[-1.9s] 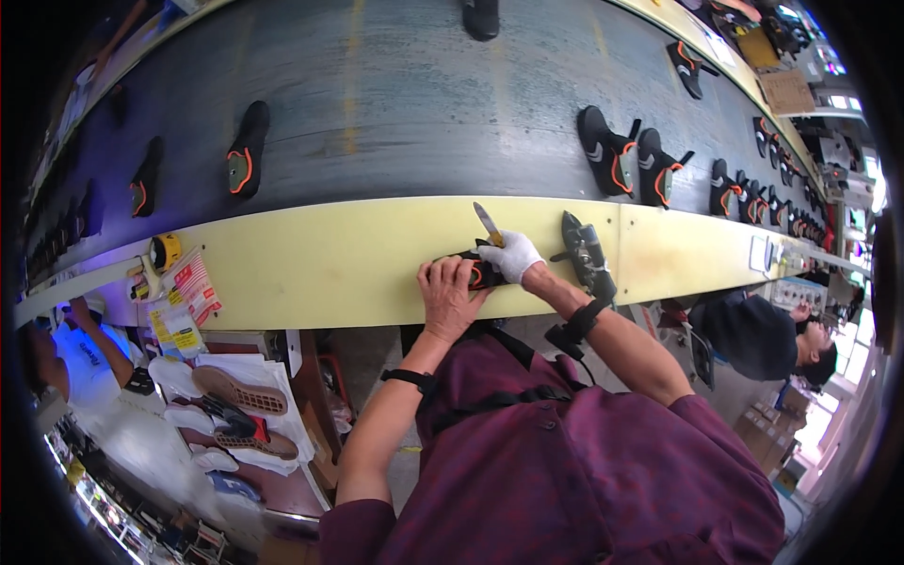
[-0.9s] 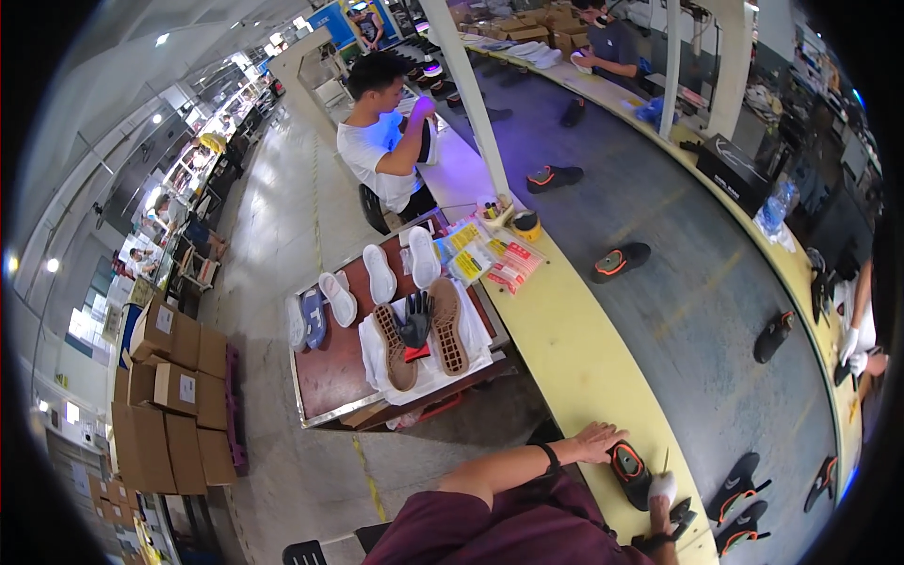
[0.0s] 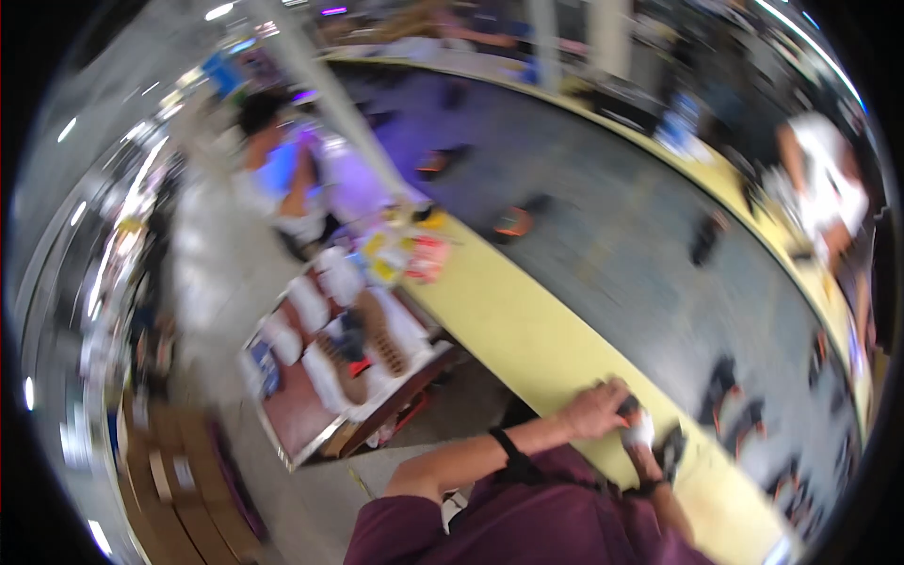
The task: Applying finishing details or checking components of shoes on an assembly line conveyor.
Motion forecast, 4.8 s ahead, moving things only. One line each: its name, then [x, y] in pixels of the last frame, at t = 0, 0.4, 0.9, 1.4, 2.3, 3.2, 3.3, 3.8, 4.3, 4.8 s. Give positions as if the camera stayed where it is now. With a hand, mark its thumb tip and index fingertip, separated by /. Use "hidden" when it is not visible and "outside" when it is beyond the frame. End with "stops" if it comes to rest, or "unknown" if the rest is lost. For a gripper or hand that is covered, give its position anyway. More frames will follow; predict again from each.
black shoe with orange trim: [623, 405] [625, 401] [639, 421] [629, 427] [604, 256] stops
black shoe with orange trim: [720, 393] [720, 393] [720, 393] [720, 393] [720, 393] [682, 364] [664, 374] [599, 384] [617, 404] [621, 402]
yellow-handled knife: [630, 401] [624, 404] [624, 404] [624, 404] [624, 404] [624, 404] [623, 404] [618, 403] [626, 419] [621, 410]
left hand: [625, 423]/[630, 390] [611, 420]/[616, 382] [623, 438]/[632, 402] [608, 442]/[619, 408] [591, 275]/[578, 261] [626, 395]/[622, 370] [620, 394]/[619, 363] [555, 410]/[560, 375] [572, 405]/[600, 392] [580, 409]/[602, 384]
right hand: [622, 405]/[623, 401] [685, 421]/[701, 418] [668, 443]/[678, 448] [654, 437]/[658, 445] [670, 426]/[682, 424] [655, 378]/[658, 382] [630, 384]/[634, 386] [613, 411]/[620, 408] [619, 426]/[622, 424] [625, 426]/[626, 424]

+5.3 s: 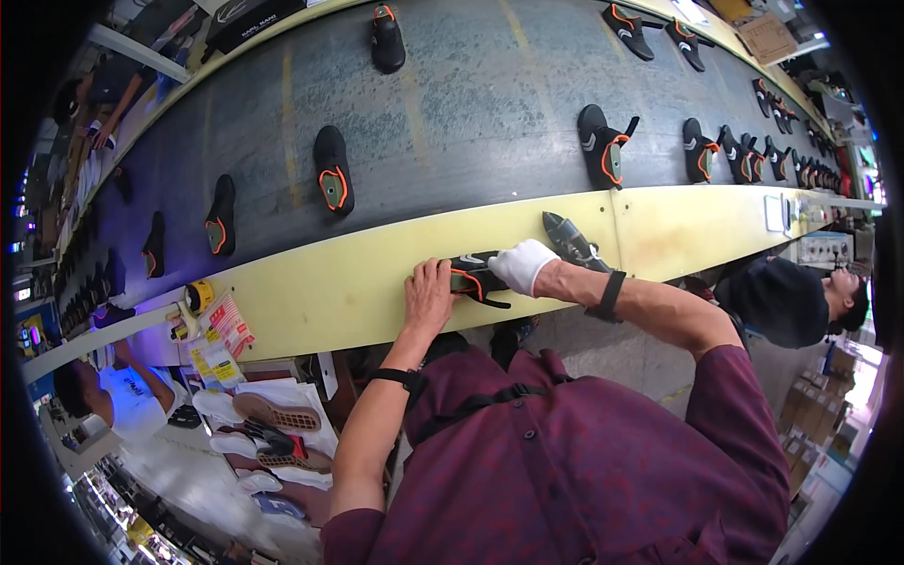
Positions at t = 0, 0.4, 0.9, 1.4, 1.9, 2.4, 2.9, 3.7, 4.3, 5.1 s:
black shoe with orange trim: [473, 275] [475, 277] [473, 276] [471, 277] [485, 268] [482, 271] [469, 278] [475, 276] [478, 265] [490, 258]
yellow-handled knife: [489, 263] [492, 264] [487, 260] [484, 262] [484, 276] [484, 277] [484, 277] [486, 277] [477, 281] [480, 285]
left hand: [454, 296]/[448, 262] [453, 296]/[449, 262] [456, 291]/[449, 261] [460, 269]/[452, 266] [458, 261]/[451, 265] [453, 261]/[451, 261] [499, 296]/[504, 305] [498, 314]/[503, 301] [509, 299]/[497, 296] [483, 284]/[474, 256]
right hand: [507, 273]/[507, 270] [510, 277]/[510, 274] [493, 277]/[492, 270] [494, 277]/[493, 272] [489, 286]/[485, 269] [493, 288]/[479, 267] [490, 289]/[477, 280] [497, 290]/[486, 276] [489, 277]/[489, 269] [491, 281]/[490, 271]

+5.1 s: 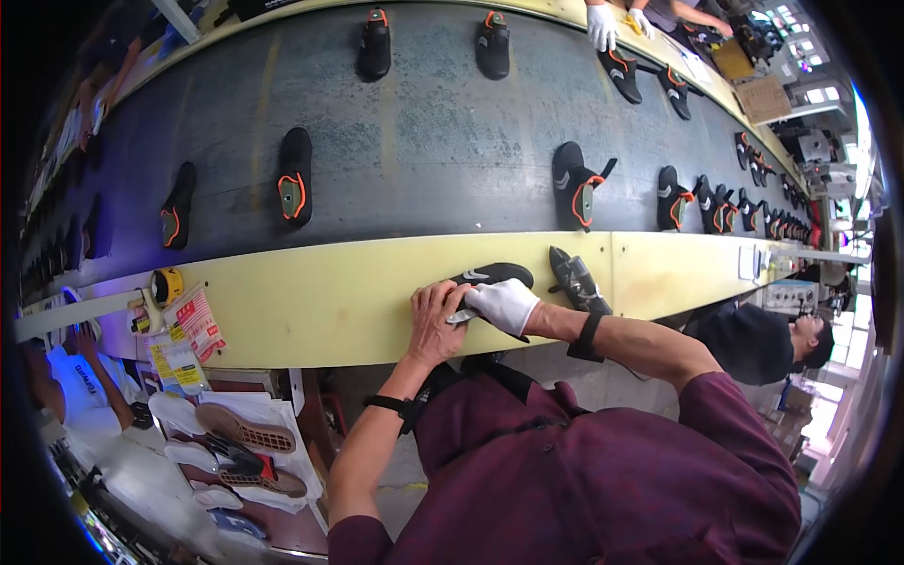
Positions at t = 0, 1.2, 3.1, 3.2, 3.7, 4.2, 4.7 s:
yellow-handled knife: [468, 314] hidden [481, 235] [480, 235] [452, 249] [481, 243] [505, 239]
left hand: [470, 313]/[466, 284] [472, 307]/[470, 285] [479, 297]/[459, 276] [479, 297]/[459, 277] [481, 297]/[456, 276] [477, 298]/[450, 267] [457, 311]/[437, 277]
right hand: [477, 310]/[477, 301] [486, 303]/[488, 295] [473, 250]/[476, 250] [472, 251]/[474, 250] [460, 260]/[466, 263] [467, 238]/[471, 240] [504, 253]/[502, 237]

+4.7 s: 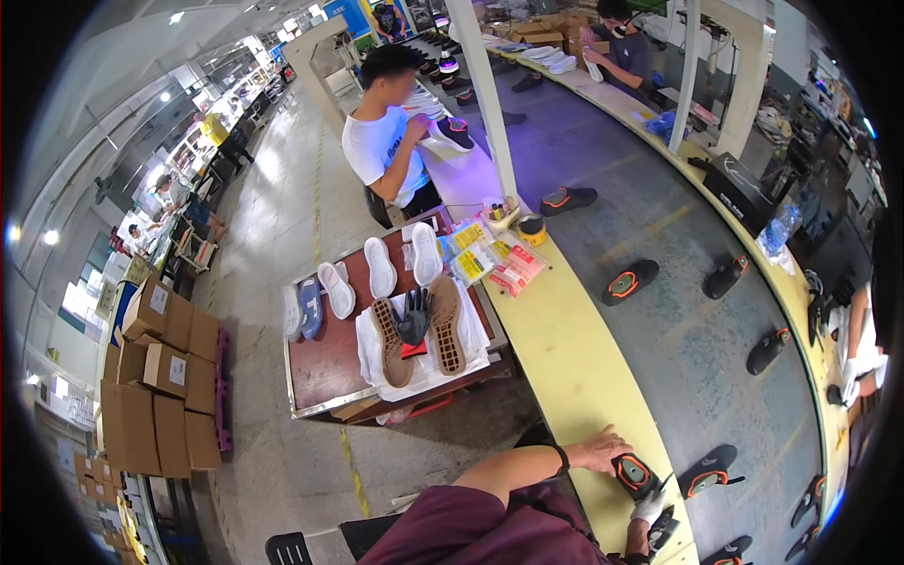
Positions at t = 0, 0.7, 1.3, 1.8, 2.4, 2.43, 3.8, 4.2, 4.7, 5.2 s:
black shoe with orange trim: [637, 477] [656, 477] [667, 469] [667, 469] [666, 475] [666, 475] [621, 462] [637, 387] [649, 343] [650, 336]
black shoe with orange trim: [708, 470] [708, 470] [708, 470] [708, 470] [708, 470] [708, 470] [708, 470] [708, 470] [710, 445] [677, 454]
yellow-handled knife: [664, 484] [650, 491] [634, 499] stops
black corded heat tool: [661, 530] [661, 530] [661, 530] [661, 530] [662, 529] [662, 530] [649, 536] [647, 541] stops
left hand: [611, 478]/[631, 451] [647, 494]/[666, 465] [653, 489]/[671, 458] [650, 493]/[668, 460] [645, 497]/[670, 460] [645, 497]/[670, 461] [624, 488]/[632, 454] [659, 388]/[645, 391] [640, 372]/[643, 350] [639, 442]/[647, 426]
right hand: [650, 491]/[660, 483] [665, 488]/[666, 481] [678, 474]/[676, 463] [702, 483]/[706, 476] [684, 458]/[684, 451] [683, 458]/[683, 451] [657, 517]/[661, 524] [677, 511]/[687, 513] [684, 444]/[690, 454] [653, 449]/[654, 453]

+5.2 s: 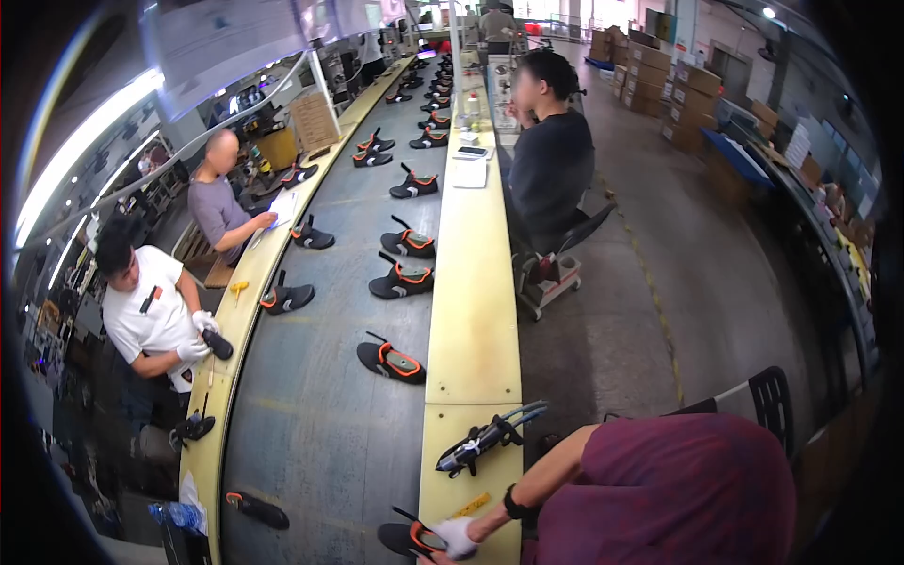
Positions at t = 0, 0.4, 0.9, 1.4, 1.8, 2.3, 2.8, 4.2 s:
black shoe with orange trim: [415, 541] [451, 546] [458, 558] [456, 553] [455, 548] [457, 543] [454, 549] [452, 560]
yellow-handled knife: [472, 506] [479, 510] [487, 515] [487, 502] [461, 531] [456, 531] [454, 534] [471, 555]
left hand: [441, 550]/[423, 548] [487, 559]/[456, 561] outside [481, 559]/[449, 561] [482, 554]/[445, 555] [484, 549]/[447, 554] [484, 544]/[455, 550] [490, 558]/outside
right hand: [435, 552]/[432, 536] [475, 515]/[472, 512] [489, 509]/[487, 505] [496, 497]/[495, 491] [473, 517]/[470, 517] [474, 526]/[470, 524] [470, 529]/[467, 527] [476, 539]/[466, 547]

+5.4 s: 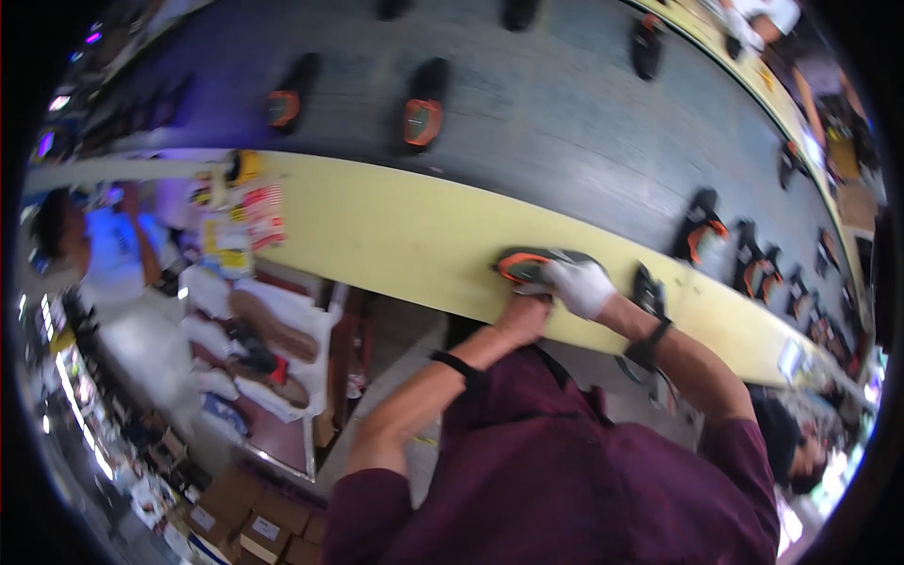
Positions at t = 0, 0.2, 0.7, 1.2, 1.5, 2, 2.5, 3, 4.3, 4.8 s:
black shoe with orange trim: [544, 268] [542, 269] [543, 264] [551, 265] [557, 266] [553, 266] [553, 265] [565, 269] stops
yellow-handled knife: [538, 290] [546, 287] [528, 284] [535, 277] [582, 269] [550, 279] [534, 287] [608, 288] [589, 286] [586, 282]
left hand: [550, 310]/[549, 303] [547, 317]/[536, 307] [520, 276]/[523, 251] [544, 290]/[544, 258] [541, 283]/[544, 256] [544, 284]/[547, 259] [550, 285]/[550, 259] [546, 281]/[551, 258] stops
right hand: [551, 285]/[550, 278] [556, 286]/[559, 278] [543, 281]/[545, 274] [542, 284]/[546, 271] [581, 286]/[584, 279] [567, 282]/[562, 271] [551, 286]/[551, 278] [614, 298]/[623, 292] [605, 301]/[610, 295] [603, 289]/[612, 285]

